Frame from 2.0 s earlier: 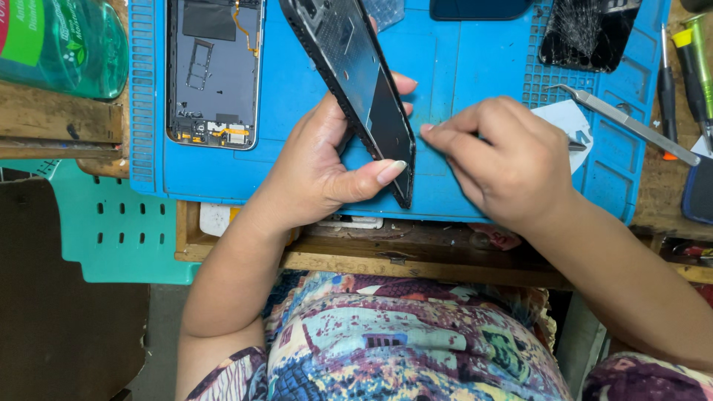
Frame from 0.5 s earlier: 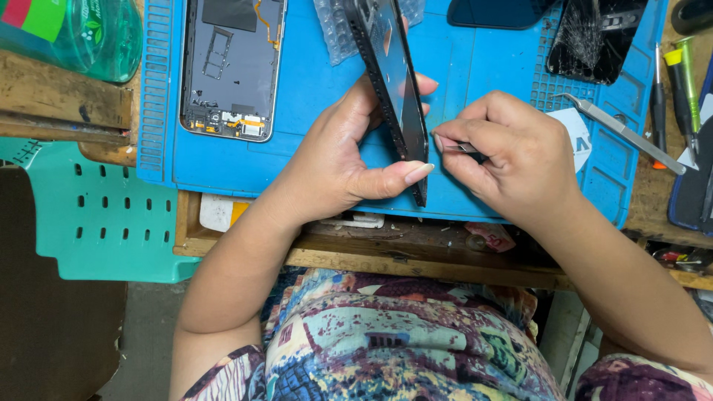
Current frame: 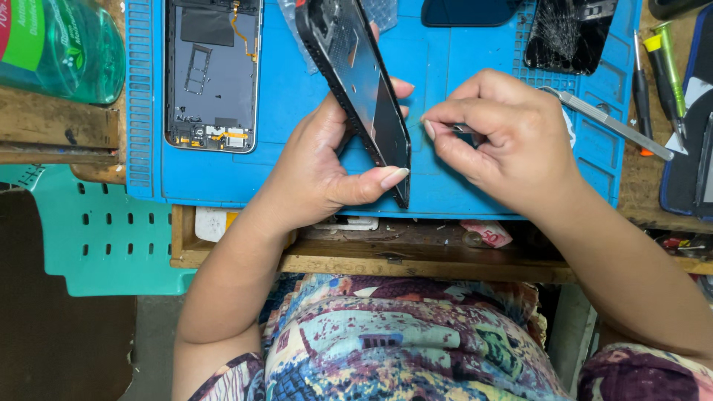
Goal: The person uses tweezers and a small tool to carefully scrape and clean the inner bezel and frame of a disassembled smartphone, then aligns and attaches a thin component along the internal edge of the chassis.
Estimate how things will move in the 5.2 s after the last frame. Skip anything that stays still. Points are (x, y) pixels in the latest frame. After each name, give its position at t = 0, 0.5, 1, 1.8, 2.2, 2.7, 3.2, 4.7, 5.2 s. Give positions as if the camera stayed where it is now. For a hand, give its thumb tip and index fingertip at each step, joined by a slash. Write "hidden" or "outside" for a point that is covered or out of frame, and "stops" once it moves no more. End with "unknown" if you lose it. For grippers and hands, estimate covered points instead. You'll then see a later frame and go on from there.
straight silver tweezers: (485, 135) (476, 142) (470, 139) (483, 109) (465, 147) (464, 134) (476, 106) (509, 123) (509, 123)
right hand: (436, 137)/(430, 121) (437, 143)/(419, 121) (425, 148)/(416, 130) (443, 136)/(450, 96) (421, 154)/(411, 129) (418, 147)/(419, 126) (430, 125)/(424, 110) (435, 132)/(424, 123) (435, 132)/(424, 123)

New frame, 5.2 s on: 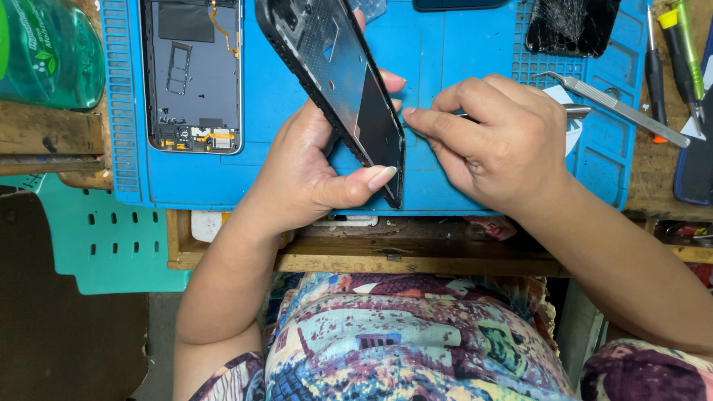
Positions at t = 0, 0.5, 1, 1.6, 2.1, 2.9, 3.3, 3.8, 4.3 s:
black phone chassis frame: (338, 85) (336, 85) (335, 83) (334, 82) (334, 82) (343, 81) (344, 82) (351, 82) (361, 76)
straight silver tweezers: (501, 114) (502, 115) (498, 122) (490, 127) (494, 133) (485, 138) (482, 140) (494, 151) (478, 116)
left hand: (388, 177)/(383, 102) (388, 177)/(383, 103) (387, 175)/(382, 97) (387, 175)/(382, 97) (388, 173)/(380, 96) (390, 178)/(380, 98) (391, 181)/(379, 97) (395, 184)/(377, 96) (384, 147)/(358, 43)
right hand: (424, 125)/(410, 117) (424, 127)/(408, 116) (427, 129)/(414, 109) (428, 133)/(409, 120) (424, 147)/(408, 124) (421, 139)/(403, 125) (424, 139)/(405, 127) (430, 168)/(408, 135) (423, 137)/(424, 132)

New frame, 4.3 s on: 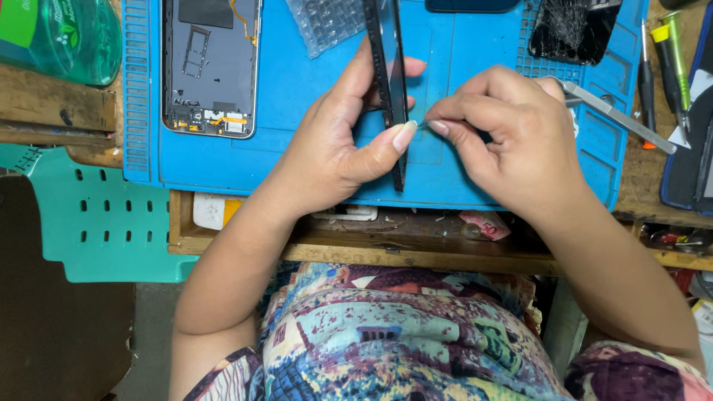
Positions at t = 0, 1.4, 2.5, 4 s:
straight silver tweezers: (496, 113) (500, 126) (500, 127) (493, 128)
right hand: (441, 131)/(443, 126) (430, 125)/(421, 117) (426, 127)/(418, 119) (432, 126)/(421, 113)

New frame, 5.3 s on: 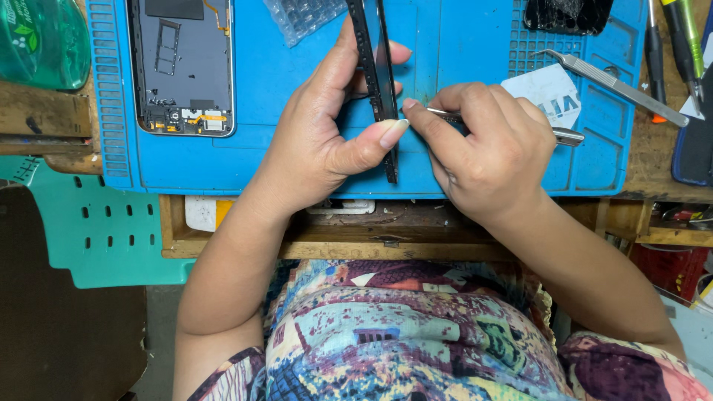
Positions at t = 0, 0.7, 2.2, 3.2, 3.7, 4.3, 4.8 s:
left hand: (402, 138)/(360, 13) (404, 139)/(360, 13) (407, 162)/(361, 24) (408, 171)/(361, 26) stops
right hand: (418, 115)/(405, 101) (416, 115)/(408, 97) (428, 119)/(416, 108) (420, 140)/(409, 115) (436, 124)/(418, 112) (425, 128)/(414, 110) (422, 118)/(412, 104)

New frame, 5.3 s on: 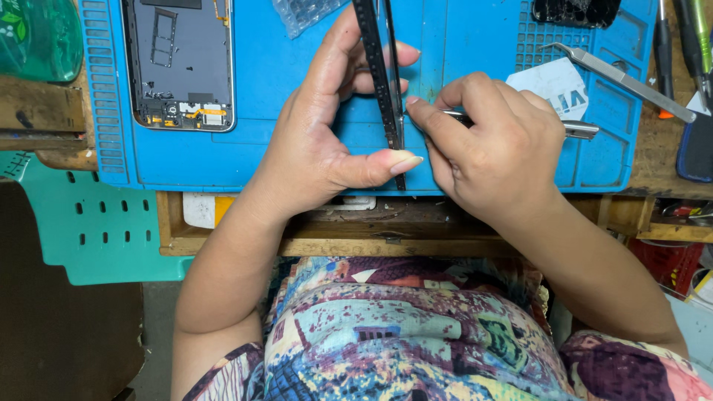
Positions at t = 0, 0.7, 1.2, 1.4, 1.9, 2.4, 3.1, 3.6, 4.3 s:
black phone chassis frame: (382, 67) (376, 78) (347, 86) (342, 81) (343, 75) (349, 71) (347, 88) (355, 89) (354, 97)
left hand: (413, 172)/(359, 17) (413, 195)/(367, 31) (399, 198)/(369, 51) (398, 194)/(364, 45) (400, 190)/(377, 61) (409, 187)/(361, 43) (399, 195)/(373, 60) (405, 195)/(385, 77) (403, 201)/(376, 68)
right hand: (425, 121)/(412, 105) (418, 118)/(411, 111) (422, 111)/(429, 104) (425, 116)/(417, 105) (432, 123)/(414, 105) (424, 138)/(409, 106) (434, 123)/(419, 113) (430, 122)/(414, 107) (431, 126)/(413, 108)

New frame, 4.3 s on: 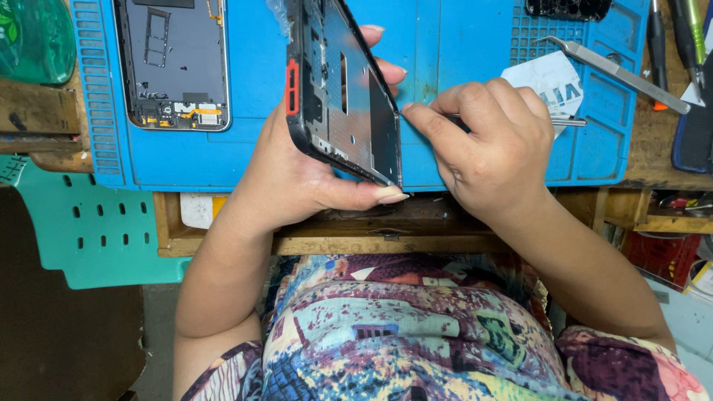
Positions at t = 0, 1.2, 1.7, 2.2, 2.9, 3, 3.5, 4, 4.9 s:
black phone chassis frame: (348, 96) (360, 126) (359, 132) (362, 139) (342, 138) (342, 132) (310, 108) (365, 125) (353, 106)
straight silver tweezers: (497, 118) (498, 119) (498, 125) (502, 128) (542, 118) (547, 133) (502, 303) (498, 221) (492, 98)
left hand: (399, 200)/(368, 66) (409, 214)/(353, 61) (409, 212)/(360, 72) (410, 211)/(362, 73) (400, 205)/(364, 75) (401, 199)/(359, 72) (385, 177)/(339, 43) (423, 193)/(405, 67) (421, 185)/(383, 31)
right hand: (427, 123)/(408, 106) (432, 121)/(417, 109) (426, 130)/(409, 113) (427, 141)/(413, 125) (469, 132)/(443, 111) (479, 141)/(451, 118) (371, 388)/(368, 338) (447, 368)/(397, 341) (425, 86)/(424, 78)

